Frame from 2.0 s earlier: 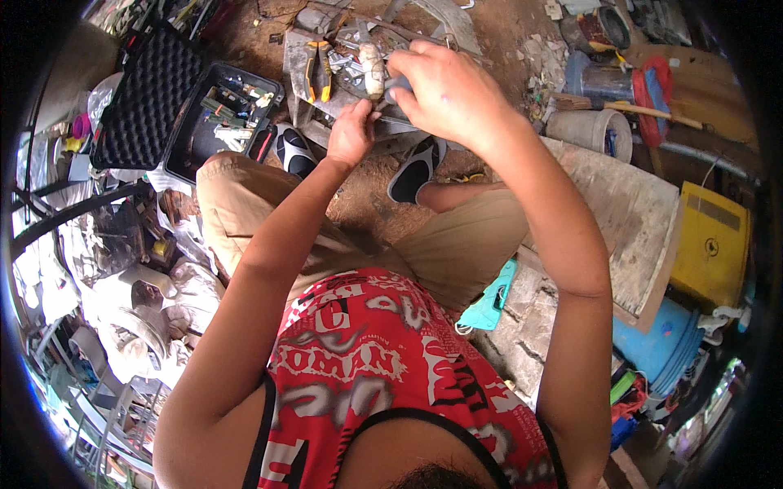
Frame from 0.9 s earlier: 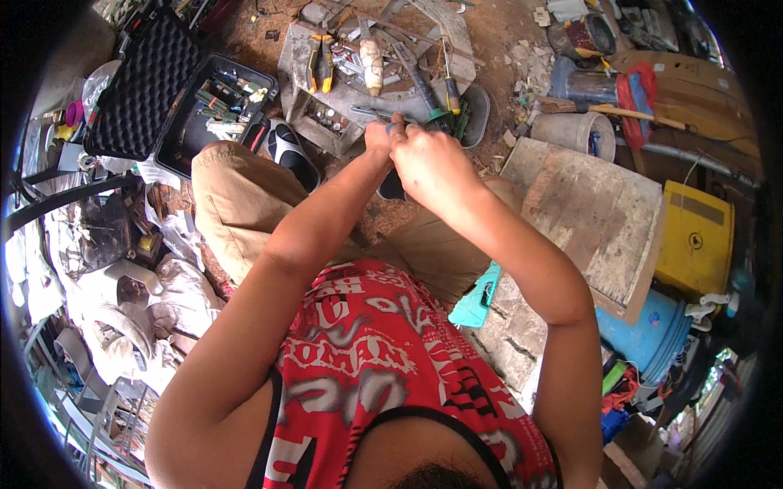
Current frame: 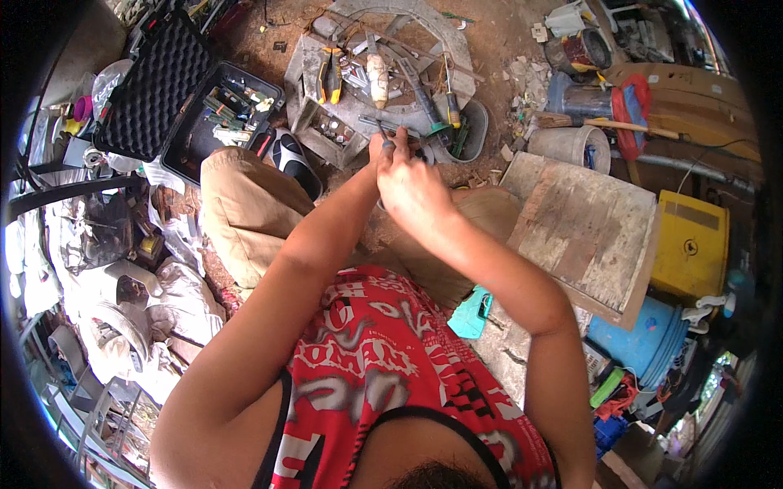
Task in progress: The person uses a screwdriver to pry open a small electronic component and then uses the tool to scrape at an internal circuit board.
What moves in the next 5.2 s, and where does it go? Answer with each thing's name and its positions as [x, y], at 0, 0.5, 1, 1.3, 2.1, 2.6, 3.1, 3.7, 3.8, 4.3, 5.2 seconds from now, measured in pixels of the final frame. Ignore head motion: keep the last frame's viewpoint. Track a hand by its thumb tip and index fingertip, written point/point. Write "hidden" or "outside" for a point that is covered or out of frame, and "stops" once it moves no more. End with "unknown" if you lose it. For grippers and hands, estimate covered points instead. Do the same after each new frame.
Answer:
blue-handled chisel tool: [387, 143] [378, 152] [392, 141] [413, 121] [389, 132] [405, 106] [413, 158] [391, 180] [398, 183] [397, 203] [378, 190]
green RAM stick: [384, 125] [376, 121] [379, 118] [385, 118] [378, 117] [378, 118] [379, 103] [345, 80] [337, 82] [329, 85] [326, 89]
left hand: [404, 129]/[404, 144] [395, 125]/[397, 138] [393, 120]/[396, 132] [409, 130]/[402, 138] [396, 117]/[394, 132] [396, 114]/[405, 130] [403, 104]/[398, 121] [405, 74]/[390, 64] [397, 75]/[383, 66] [380, 66]/[369, 61] [383, 74]/[372, 65]
right hand: [396, 173]/[398, 150] [389, 194]/[391, 159] [401, 168]/[400, 140] [420, 141]/[421, 128] [403, 169]/[406, 151] [421, 109]/[417, 105] [419, 204]/[430, 168] [400, 236]/[418, 202] [413, 248]/[429, 209] [403, 265]/[425, 217] [384, 247]/[406, 204]

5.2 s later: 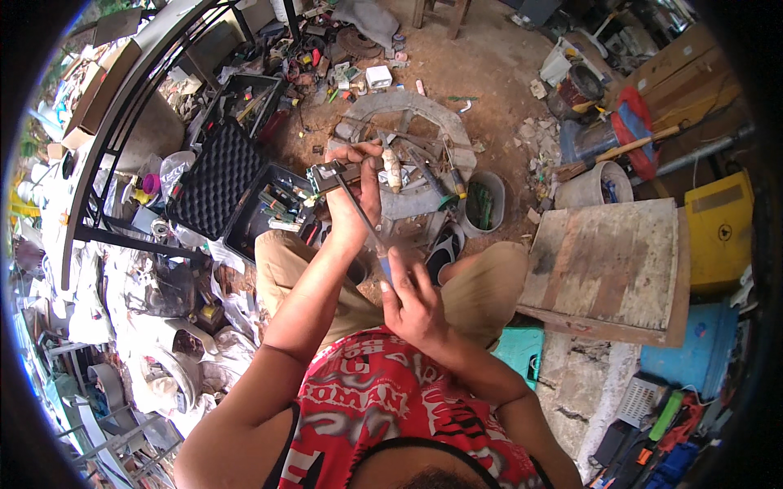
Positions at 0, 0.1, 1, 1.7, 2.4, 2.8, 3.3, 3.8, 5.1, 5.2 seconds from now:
blue-handled chisel tool: [376, 238] [374, 234] [431, 245] [465, 224] [455, 203] [458, 213] [440, 239] [437, 255] [386, 184] [386, 184]
green RAM stick: [335, 175] [333, 166] [356, 191] [363, 214] [346, 235] [387, 228] [116, 230] [35, 222] [342, 236] [356, 227]
left hand: [371, 161]/[360, 156] [369, 151]/[359, 146] [370, 187]/[373, 170] [389, 221]/[385, 218] [391, 248]/[383, 232] [401, 228]/[405, 227] [134, 220]/[142, 225] [43, 210]/[45, 233] [327, 227]/[350, 220] [340, 214]/[365, 208]
right hand: [388, 283]/[394, 245] [384, 284]/[391, 243] [449, 286]/[447, 242] [462, 268]/[459, 236] [427, 227]/[424, 219] [418, 222]/[426, 227] [422, 248]/[422, 237] [424, 257]/[424, 249] [453, 173]/[461, 161] [456, 179]/[468, 168]

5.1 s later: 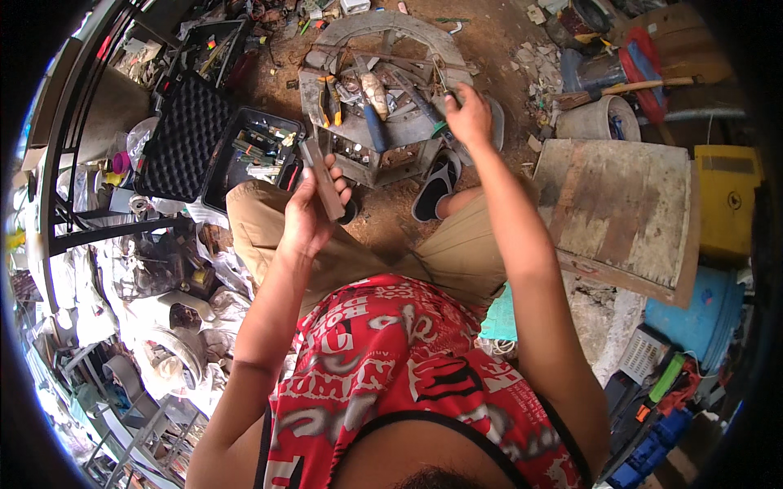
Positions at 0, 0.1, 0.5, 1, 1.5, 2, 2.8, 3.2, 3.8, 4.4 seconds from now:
yellow and black screwdriver: [447, 90] [453, 94] [458, 126] [388, 222] [391, 225] [383, 221] [388, 217] [402, 215] [400, 159] [468, 131]
green RAM stick: [322, 178] [336, 167] [320, 153] [314, 153] [308, 151] [307, 153] [297, 157] [305, 156] [334, 196] [308, 214]
silver metal heat spreader strip: hidden hidden hidden hidden hidden hidden hidden [308, 149] [362, 167] [429, 141]
left hand: [302, 170]/[330, 159] [316, 154]/[345, 143] [293, 139]/[320, 132] [285, 137]/[313, 128] [273, 133]/[303, 133] [281, 129]/[302, 131] [280, 133]/[307, 135] [291, 130]/[316, 129] [344, 179]/[360, 186] [295, 188]/[333, 206]
right hand: [449, 97]/[458, 84] [452, 104]/[465, 93] [470, 144]/[454, 122] [412, 247]/[395, 218] [413, 244]/[398, 213] [398, 242]/[386, 210] [407, 238]/[393, 210] [415, 233]/[409, 204] [392, 184]/[401, 156] [456, 149]/[465, 132]

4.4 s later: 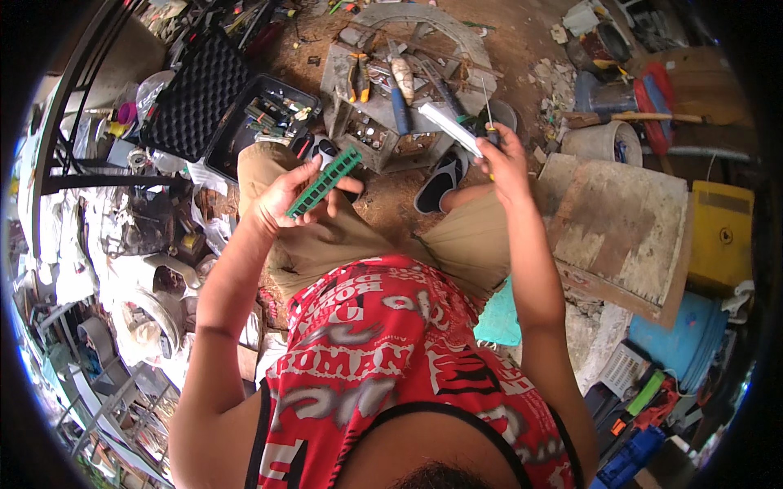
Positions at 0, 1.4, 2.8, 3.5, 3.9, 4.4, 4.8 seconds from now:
yellow and black screwdriver: [491, 126] [408, 205] [397, 197] [400, 200] [405, 199] [411, 198] [423, 200]
green RAM stick: [324, 182] [344, 130] [337, 131] [342, 132] [341, 124] [343, 118] [337, 118]
left hand: [316, 154]/[350, 178] [320, 108]/[353, 106] [305, 110]/[338, 112] [309, 103]/[340, 110] [340, 109]/[351, 111] [353, 129]/[361, 108] [349, 124]/[351, 102]
right hand: [477, 140]/[487, 127] [422, 223]/[414, 197] [405, 215]/[396, 191] [407, 212]/[400, 187] [413, 213]/[404, 186] [419, 214]/[409, 186] [430, 213]/[419, 188]

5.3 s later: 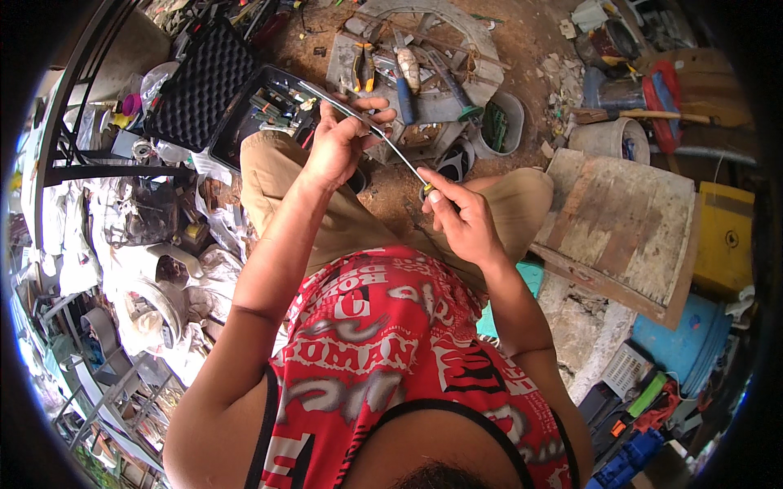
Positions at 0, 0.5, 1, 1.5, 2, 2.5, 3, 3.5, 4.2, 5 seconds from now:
yellow and black screwdriver: [423, 185] [437, 175] [432, 182] [461, 169] [483, 168] [463, 116] [431, 188] [551, 193] [523, 147] [479, 89]
green RAM stick: [344, 109] [383, 139] [389, 147] [388, 153] [383, 151] [345, 161] [363, 152] [551, 153] hidden hidden
silver metal heat spreader strip: [345, 108] [388, 138] [393, 147] [412, 137] [438, 133] [440, 98] [424, 138] [424, 138] hidden hidden
left hand: [364, 122]/[355, 96] [396, 164]/[395, 122] [409, 176]/[409, 143] [392, 183]/[410, 141] [385, 177]/[411, 131] [349, 164]/[368, 142] [356, 151]/[385, 126] [382, 149]/[392, 140] [355, 165]/[365, 157] [306, 170]/[316, 156]
right hand: [433, 197]/[422, 170] [414, 187]/[421, 155] [414, 189]/[409, 166] [441, 171]/[432, 155] [459, 169]/[454, 153] [449, 105]/[444, 108] [411, 175]/[403, 167] [550, 173]/[548, 173] [509, 172]/[511, 171] [486, 98]/[488, 88]

